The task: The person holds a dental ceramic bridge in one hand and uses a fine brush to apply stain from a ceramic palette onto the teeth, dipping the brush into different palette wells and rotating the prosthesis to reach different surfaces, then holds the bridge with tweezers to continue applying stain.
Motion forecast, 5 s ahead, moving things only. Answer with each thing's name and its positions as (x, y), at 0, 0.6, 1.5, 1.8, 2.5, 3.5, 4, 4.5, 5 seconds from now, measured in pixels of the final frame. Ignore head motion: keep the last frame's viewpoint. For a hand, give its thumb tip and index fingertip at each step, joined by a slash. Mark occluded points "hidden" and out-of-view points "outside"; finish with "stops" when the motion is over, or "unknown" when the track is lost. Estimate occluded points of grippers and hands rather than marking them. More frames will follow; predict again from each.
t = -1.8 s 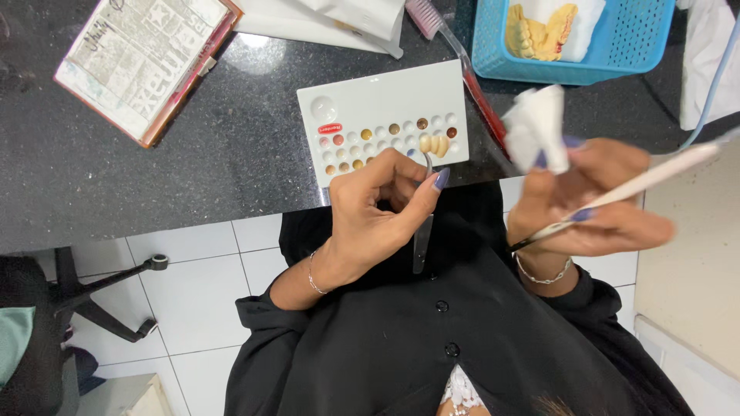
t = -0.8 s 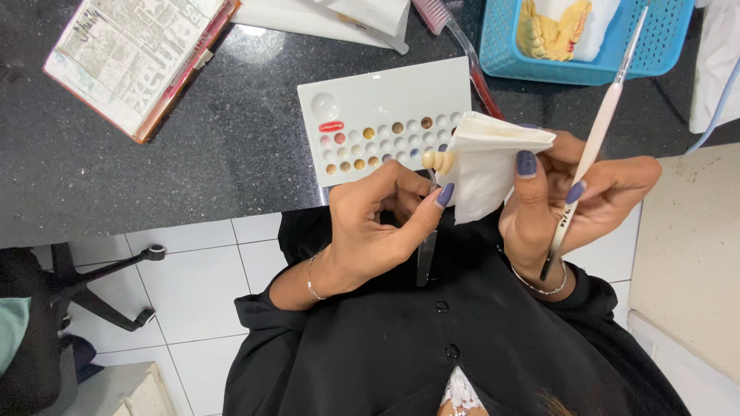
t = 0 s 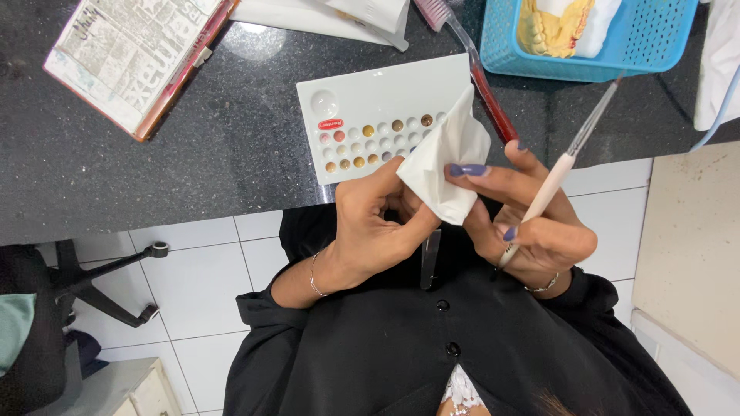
three-tooth ceramic dental bridge: hidden hidden (428, 142) (398, 158) (378, 122) (353, 34) (342, 19) (337, 83) (336, 116)
curved metal tweezers: (431, 243) (431, 232) (427, 206) (424, 199) (413, 169) (393, 108) (385, 87) (385, 130) (390, 152)
fine white-handled brush: (557, 174) (563, 158) (690, 155) (624, 179) (483, 163) (444, 112) (440, 108) (440, 146) (442, 157)
folded white tissue: (446, 159) (454, 147) (614, 110) (619, 115) stops
left hand: (443, 197)/(434, 184) (444, 184)/(425, 186) (438, 183)/(421, 143) (421, 184)/(400, 169) (408, 177)/(391, 142) (371, 87)/(365, 77) outside outside outside
right hand: (469, 195)/(527, 214) (473, 188)/(530, 197) (648, 115)/(693, 121) (546, 190)/(585, 192) (432, 206)/(462, 194) (408, 139)/(440, 145) (403, 126)/(436, 134) (410, 163)/(439, 163) (411, 178)/(448, 182)

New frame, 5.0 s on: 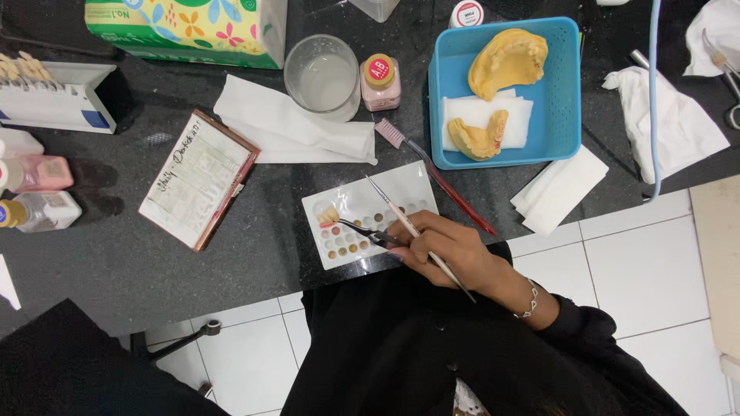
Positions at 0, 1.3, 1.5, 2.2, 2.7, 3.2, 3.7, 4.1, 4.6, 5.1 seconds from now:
three-tooth ceramic dental bridge: (328, 215) (304, 206) (318, 214) (301, 241) (335, 219) (336, 226) (344, 234) (345, 251) (332, 286) (312, 262)
curved metal tweezers: (375, 236) (347, 252) (351, 250) (341, 262) (356, 257) (355, 263) (368, 268) (372, 272) (360, 305) (345, 297)
fine white-handled brush: (417, 235) (437, 205) (451, 225) (404, 231) (547, 231) (657, 146) (616, 187) (485, 221) (437, 234) (463, 226)
left hand: (114, 159)/(126, 134) (338, 239)/(346, 233) (341, 240)/(345, 236) (328, 248)/(331, 248) (353, 241)/(352, 237) (352, 247)/(354, 244) (363, 250)/(360, 249) (368, 263)/(366, 257) (362, 304)/(357, 292) (336, 278)/(332, 277)
right hand: (395, 254)/(425, 255) (409, 227)/(425, 220) (427, 220)/(426, 204) (378, 226)/(375, 220) (531, 232)/(523, 215) (684, 140)/(652, 152) (630, 211)/(621, 192) (473, 230)/(488, 224) (412, 229)/(416, 218) (418, 220)/(416, 209)

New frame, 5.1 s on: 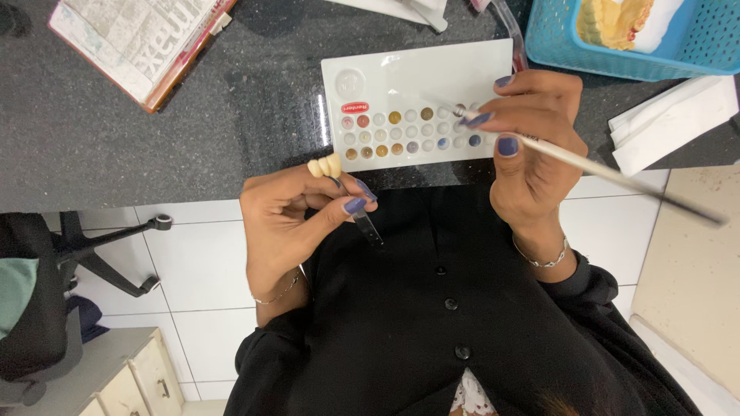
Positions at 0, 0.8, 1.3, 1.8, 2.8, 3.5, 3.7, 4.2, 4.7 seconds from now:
three-tooth ceramic dental bridge: (325, 166) (314, 134) (369, 160) (393, 164) (400, 156) (399, 161) stops
curved metal tweezers: (362, 218) (354, 207) (393, 216) (420, 211) stops
fine white-handled brush: (561, 154) (542, 167) (571, 158) (559, 168) (578, 178) (554, 235) (557, 238) (553, 243) (553, 253)
left hand: (353, 194)/(349, 192) (347, 164)/(350, 168) (389, 183)/(386, 187) (415, 187)/(406, 186) stops
right hand: (500, 134)/(489, 120) (473, 140)/(466, 134) (489, 139)/(487, 126) (474, 139)/(471, 128) (530, 172)/(512, 152) (489, 227)/(487, 200) (491, 227)/(488, 200) (478, 224)/(477, 203) (479, 235)/(476, 211)

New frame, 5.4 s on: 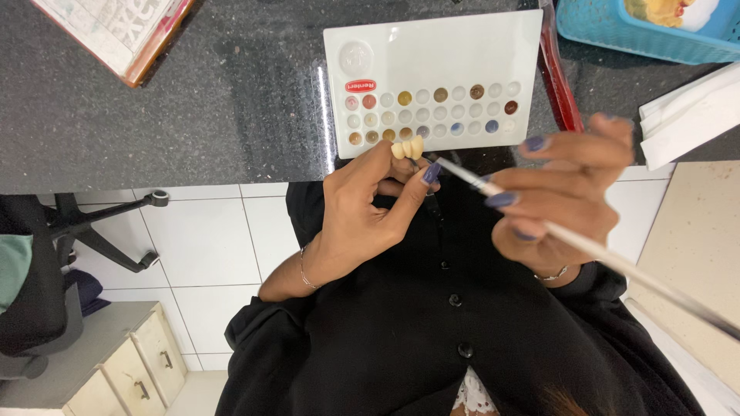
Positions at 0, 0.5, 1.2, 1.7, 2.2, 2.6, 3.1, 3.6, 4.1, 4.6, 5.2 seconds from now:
fine white-handled brush: (584, 244) (579, 170) (589, 221) (585, 236) (580, 238) (578, 239) (612, 199) (586, 166) (573, 173) (602, 215) (576, 232)
right hand: (508, 219)/(496, 193) (491, 138)/(488, 121) (539, 216)/(529, 179) (512, 227)/(506, 193) (500, 223)/(502, 191) (503, 225)/(500, 190) (540, 171)/(523, 148) (534, 137)/(540, 120) (512, 138)/(498, 123) (557, 199)/(536, 170) (536, 222)/(512, 196)

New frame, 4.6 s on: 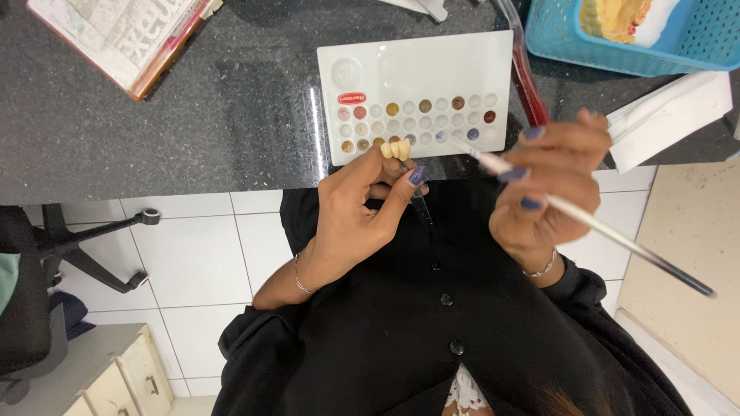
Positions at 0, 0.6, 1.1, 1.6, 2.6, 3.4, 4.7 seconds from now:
fine white-handled brush: (572, 210) (551, 227) (556, 229) (554, 232) stops
right hand: (532, 197)/(513, 173) (514, 219)/(493, 198) (511, 220)/(491, 200) (512, 222)/(492, 200) (513, 228)/(496, 207) (515, 229)/(503, 205) (525, 238)/(506, 211)

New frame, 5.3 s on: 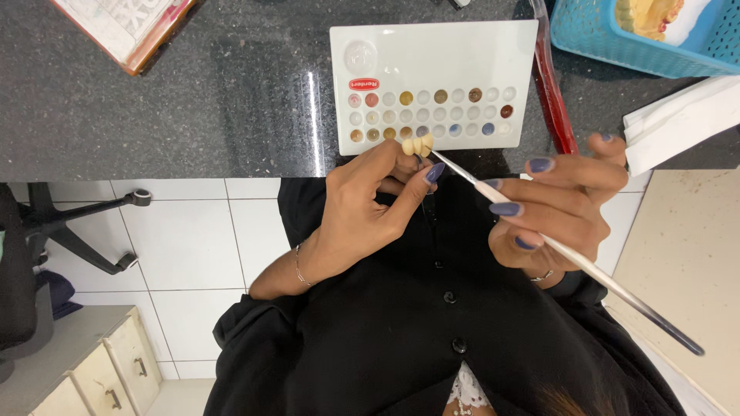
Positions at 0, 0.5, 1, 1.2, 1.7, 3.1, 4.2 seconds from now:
fine white-handled brush: (555, 245) (559, 257) (564, 255) (564, 248) (562, 239) (572, 258) (549, 252)
right hand: (527, 236)/(509, 213) (520, 247)/(501, 218) (522, 241)/(505, 215) (521, 240)/(507, 210) (529, 232)/(513, 206) (535, 249)/(513, 223) (538, 243)/(516, 222)

